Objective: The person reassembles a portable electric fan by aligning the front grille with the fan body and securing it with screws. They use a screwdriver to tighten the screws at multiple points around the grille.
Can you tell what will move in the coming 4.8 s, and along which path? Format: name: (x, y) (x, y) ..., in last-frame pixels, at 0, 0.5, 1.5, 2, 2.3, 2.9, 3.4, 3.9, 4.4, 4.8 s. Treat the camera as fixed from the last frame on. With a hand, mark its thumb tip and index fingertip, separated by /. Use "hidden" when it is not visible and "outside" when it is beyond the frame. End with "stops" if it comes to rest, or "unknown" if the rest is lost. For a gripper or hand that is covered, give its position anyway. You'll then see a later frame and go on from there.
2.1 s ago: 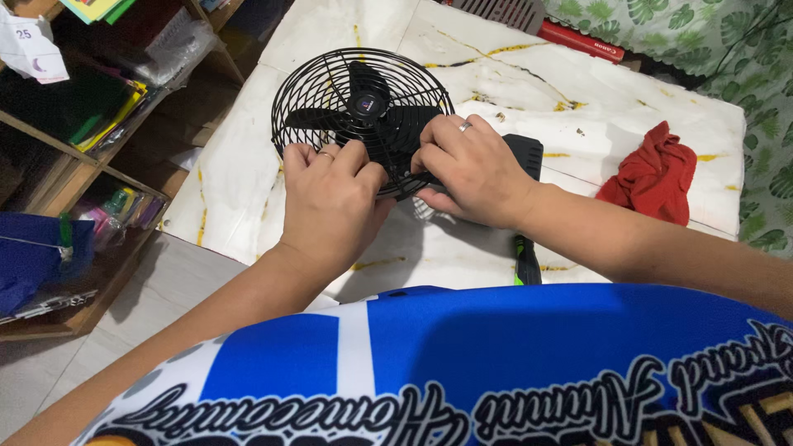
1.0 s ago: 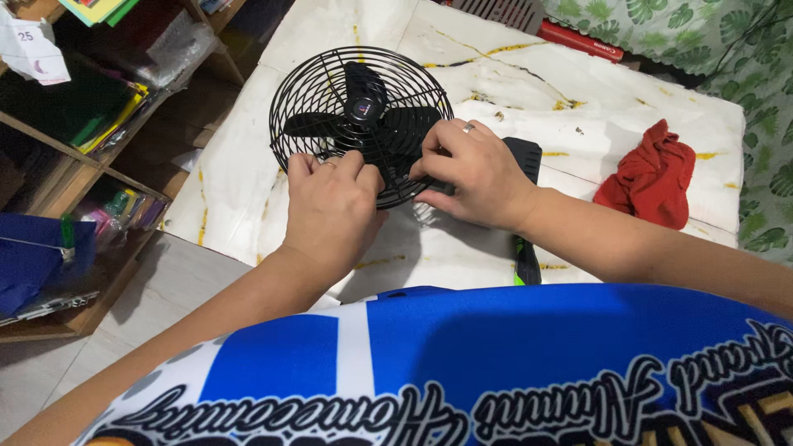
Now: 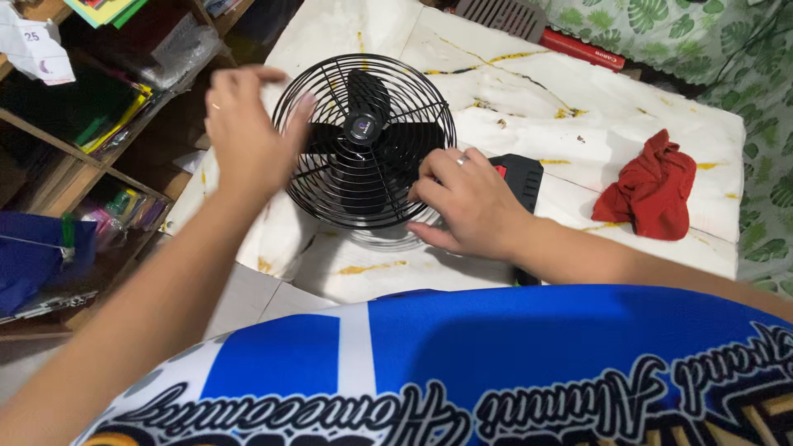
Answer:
black cordless fan with wire grille: (378, 146) (384, 143) (443, 181) (461, 181) (466, 179) (460, 188) (467, 184) (461, 180) (479, 181) (478, 178)
left hand: (312, 103)/(282, 78) (295, 58)/(327, 60) (356, 233)/(365, 190) (445, 149)/(432, 118) (459, 158)/(446, 103) (535, 145)/(533, 134) (535, 152)/(526, 135) (528, 155)/(508, 135) (426, 118)/(424, 115) (428, 138)/(424, 113)
right hand: (416, 228)/(420, 200) (428, 176)/(405, 189) (525, 173)/(515, 164) (545, 179)/(556, 174) (529, 186)/(555, 186) (527, 172)/(544, 182) (535, 168)/(544, 172) (534, 176)/(554, 180) (558, 180)/(563, 184) (559, 171)/(566, 174)

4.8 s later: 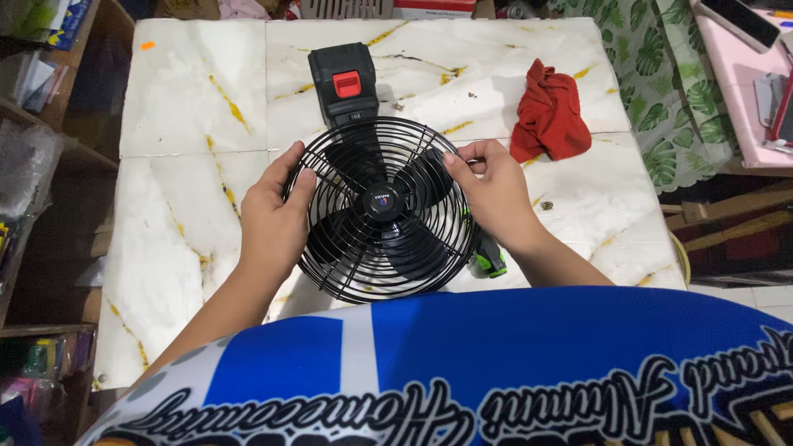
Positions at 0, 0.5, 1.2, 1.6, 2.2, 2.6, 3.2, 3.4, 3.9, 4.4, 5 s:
black cordless fan with wire grille: (377, 190) (379, 190) (371, 199) (362, 200) (376, 185) (341, 198) (337, 202) (337, 201) (342, 197) (340, 207) (343, 197)
left hand: (310, 171)/(299, 145) (313, 157)/(308, 148) (402, 138)/(392, 122) (400, 136)/(384, 123) (270, 113)/(284, 124) (252, 151)/(264, 139) (281, 156)/(286, 131) (253, 135)/(278, 132) (268, 157)/(263, 149) (385, 135)/(371, 122) (402, 149)/(383, 134)
right hand: (449, 157)/(459, 156) (442, 148)/(458, 146) (423, 154)/(441, 150) (412, 156)/(433, 146) (445, 148)/(459, 142) (421, 185)/(428, 195) (413, 207)/(425, 212) (404, 211)/(423, 202) (404, 173)/(425, 169) (390, 166)/(416, 157) (391, 169)/(424, 158)

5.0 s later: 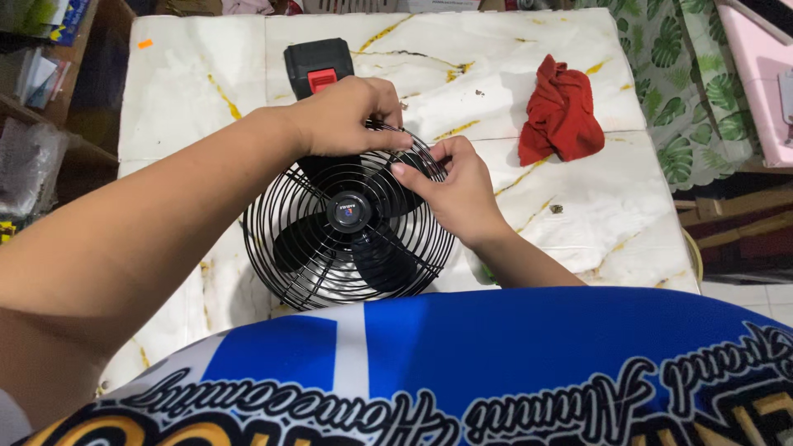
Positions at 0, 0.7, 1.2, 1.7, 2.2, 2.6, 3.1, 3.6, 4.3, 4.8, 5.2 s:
black cordless fan with wire grille: (348, 198) (337, 204) (343, 208) (350, 213) (356, 218) (353, 213) (349, 191) (335, 171) (327, 160) (330, 156) (305, 159)
left hand: (407, 149)/(388, 133) (399, 164)/(379, 135) (394, 163)/(396, 132) (405, 174)/(406, 150) (415, 178)/(415, 156) (414, 175)/(413, 148) (315, 137)/(320, 122) (311, 135)/(300, 110) (219, 146)/(267, 155) (327, 228)/(331, 208) (275, 218)/(244, 192)
right hand: (397, 169)/(430, 158) (398, 179)/(420, 177) (414, 172)/(436, 179) (431, 185)/(445, 144) (439, 195)/(435, 159) (440, 182)/(444, 154) (452, 185)/(425, 173) (430, 142)/(409, 151) (381, 110)/(390, 102) (376, 44)/(380, 23) (362, 141)/(357, 133)

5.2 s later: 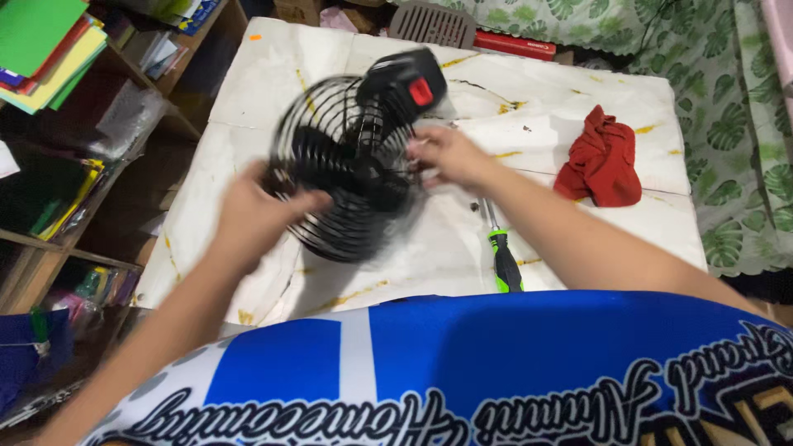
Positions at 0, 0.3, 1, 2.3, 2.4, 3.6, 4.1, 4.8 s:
black cordless fan with wire grille: (357, 155) (344, 143) (351, 215) (366, 199) (367, 199) (321, 172) (327, 174) (347, 176)
left hand: (323, 202)/(299, 174) (284, 170)/(273, 119) (280, 263)/(274, 211) (339, 224)/(331, 145) (338, 225)/(331, 147) (277, 145)/(289, 90) (289, 138)/(302, 87) (311, 146)/(319, 98)
right hand: (411, 147)/(406, 140) (385, 172)/(397, 157) (400, 225)/(412, 197) (422, 226)/(416, 175) (427, 226)/(417, 175) (380, 138)/(356, 113) (385, 138)/(360, 115) (590, 125)/(584, 112)

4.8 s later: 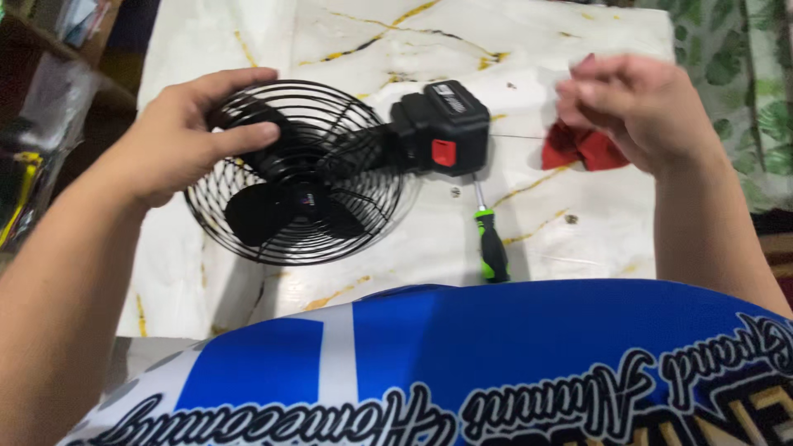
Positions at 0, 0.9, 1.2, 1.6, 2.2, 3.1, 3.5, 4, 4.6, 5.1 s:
black cordless fan with wire grille: (320, 166) (326, 165) (323, 164) (326, 161) (297, 176) (340, 190) (349, 186) (351, 192) (330, 216) (333, 202)
small metal grille clip: hidden hidden hidden hidden hidden (473, 77) (440, 142) (425, 149) (408, 137) (379, 117)
left hand: (275, 137)/(279, 79) (294, 101)/(286, 89) (299, 98)/(290, 88) (303, 142)/(287, 90) (257, 183)/(222, 143) (335, 198)/(289, 141) (346, 210)/(299, 149) (351, 218)/(303, 154) (378, 188)/(361, 104) (371, 132)/(369, 112)
right hand: (583, 88)/(576, 74) (475, 192)/(476, 185) (455, 195)/(460, 182) (460, 192)/(462, 183) (466, 115)/(455, 76) (479, 73)/(480, 63) (455, 140)/(447, 131) (442, 156)/(435, 148) (420, 133)/(414, 122) (392, 126)/(390, 104)

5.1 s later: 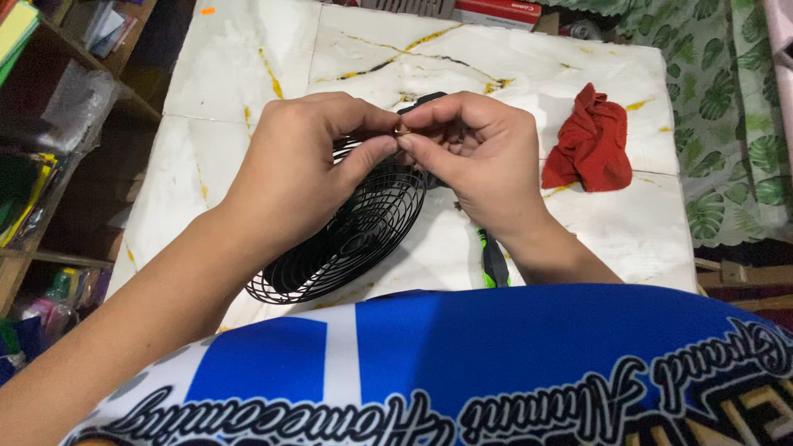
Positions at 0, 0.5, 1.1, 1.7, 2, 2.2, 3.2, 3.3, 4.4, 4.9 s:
small metal grille clip: (399, 131) (394, 133) (402, 137) (399, 142) (403, 135) (401, 139) (435, 133) (431, 141) (410, 150) (410, 145)
left hand: (391, 146)/(390, 126) (386, 140)/(381, 136) (390, 142)/(389, 142) (388, 144)/(387, 143) (391, 141)/(390, 140) (390, 141)/(393, 143) (383, 148)/(375, 123) (382, 148)/(372, 125) (290, 125)/(328, 60) (277, 109)/(322, 62)
right hand: (411, 140)/(410, 119) (404, 146)/(399, 129) (436, 149)/(431, 131) (458, 136)/(452, 116) (453, 147)/(447, 121) (435, 159)/(429, 127) (439, 135)/(436, 121) (437, 143)/(432, 129) (416, 157)/(416, 142) (415, 155)/(416, 140)

